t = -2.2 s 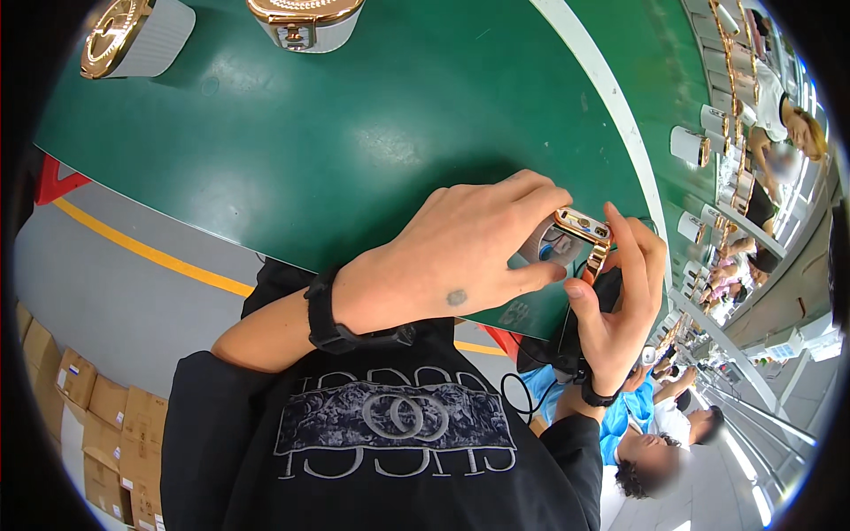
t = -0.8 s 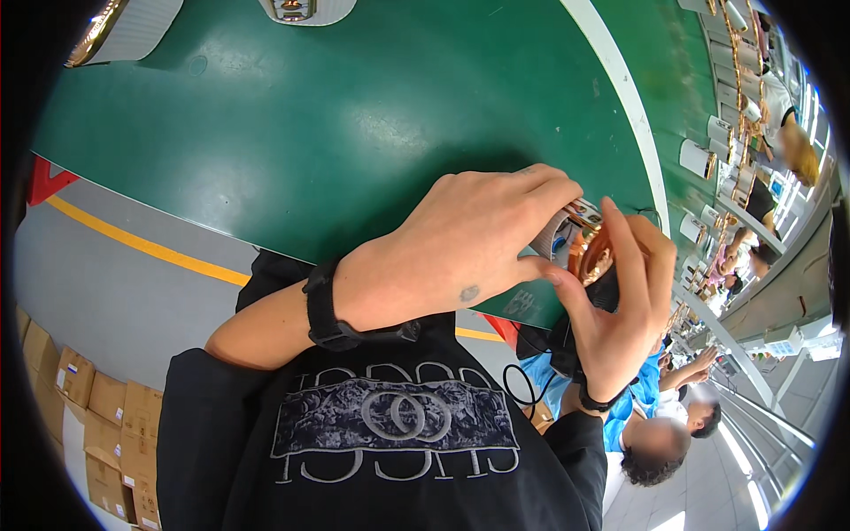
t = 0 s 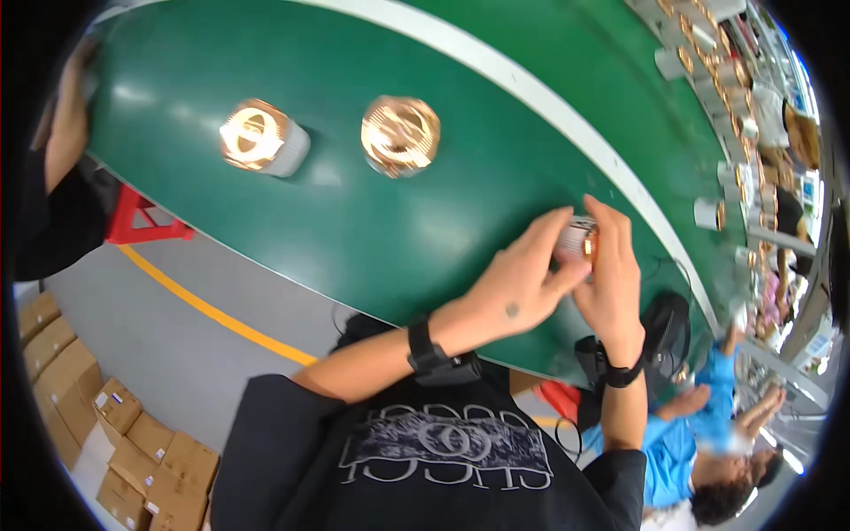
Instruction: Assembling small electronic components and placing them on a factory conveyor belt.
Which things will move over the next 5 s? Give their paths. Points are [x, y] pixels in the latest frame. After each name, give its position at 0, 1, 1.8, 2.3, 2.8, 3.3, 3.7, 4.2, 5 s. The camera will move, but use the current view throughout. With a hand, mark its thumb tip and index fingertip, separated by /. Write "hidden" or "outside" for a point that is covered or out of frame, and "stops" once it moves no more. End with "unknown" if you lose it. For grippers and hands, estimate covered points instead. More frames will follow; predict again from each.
white speaker with rose-gold lid: [578, 242] [641, 169] [664, 189] stops
white speaker with rose-gold lid: hidden outside [514, 88] [531, 281] [553, 289] [561, 290] [555, 291] [563, 301] [560, 296]
left hand: [581, 273]/[572, 219] outside [437, 150]/[471, 8] [495, 283]/[531, 239] [532, 305]/[552, 249] [544, 301]/[554, 266] [544, 298]/[559, 263] [537, 321]/[557, 268] [526, 300]/[554, 248]
right hand: [568, 252]/[597, 195] [626, 172]/[658, 144] [667, 194]/[576, 138] [575, 282]/[549, 254] [550, 296]/[574, 264] [581, 310]/[571, 260] [567, 299]/[571, 275] [561, 299]/[578, 279] [529, 286]/[547, 252]

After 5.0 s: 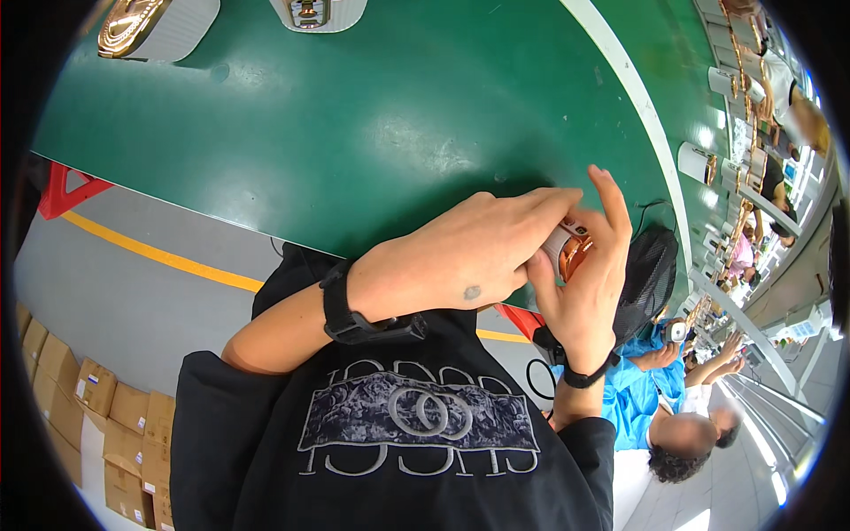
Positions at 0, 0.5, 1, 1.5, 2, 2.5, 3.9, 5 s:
white speaker with rose-gold lid: [568, 250] [569, 201] [683, 93] [738, 221] stops
left hand: [535, 257]/[578, 195] [524, 235]/[568, 166] outside outside [225, 458]/[157, 411] [274, 225]/[186, 187] unknown
right hand: [540, 239]/[575, 203] [570, 196]/[584, 156] [698, 59]/[722, 61] outside/[689, 521] [650, 482]/[603, 490] [696, 522]/outside [674, 425]/[731, 383] unknown

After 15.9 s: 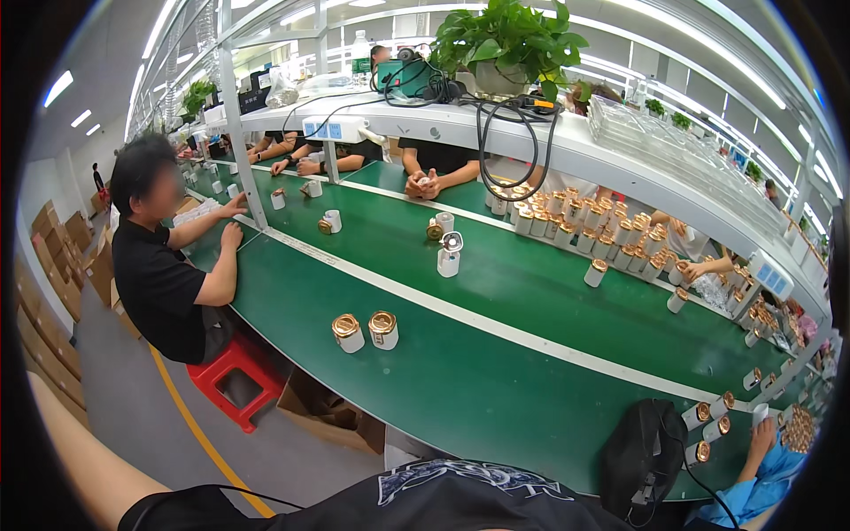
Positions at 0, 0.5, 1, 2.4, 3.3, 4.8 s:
white speaker with rose-gold lid: [449, 258] [449, 258] [449, 258] [523, 306] [542, 308] [568, 315]

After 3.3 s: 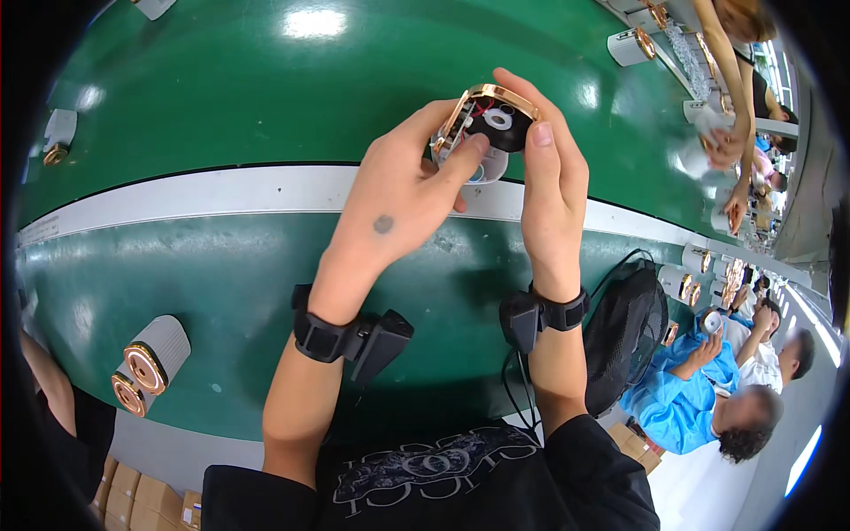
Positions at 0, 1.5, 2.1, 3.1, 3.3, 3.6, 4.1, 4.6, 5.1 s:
white speaker with rose-gold lid: [481, 135] [556, 153] [562, 158] [560, 158] [564, 159] [562, 158] [561, 167] [568, 173] [574, 167]
left hand: [489, 147]/[478, 114] [562, 169]/[553, 131] [559, 192]/[553, 138] [561, 193]/[553, 136] [561, 192]/[554, 132] [562, 193]/[554, 135] [564, 190]/[555, 149] [536, 167]/[545, 114] [484, 117]/[497, 85]
right hand: [542, 114]/[501, 76] [585, 173]/[578, 112] [599, 187]/[575, 136] [591, 182]/[562, 140] [592, 181]/[564, 138] [586, 183]/[558, 141] [558, 126]/[555, 82] [546, 82]/[556, 46] [557, 66]/[556, 61]

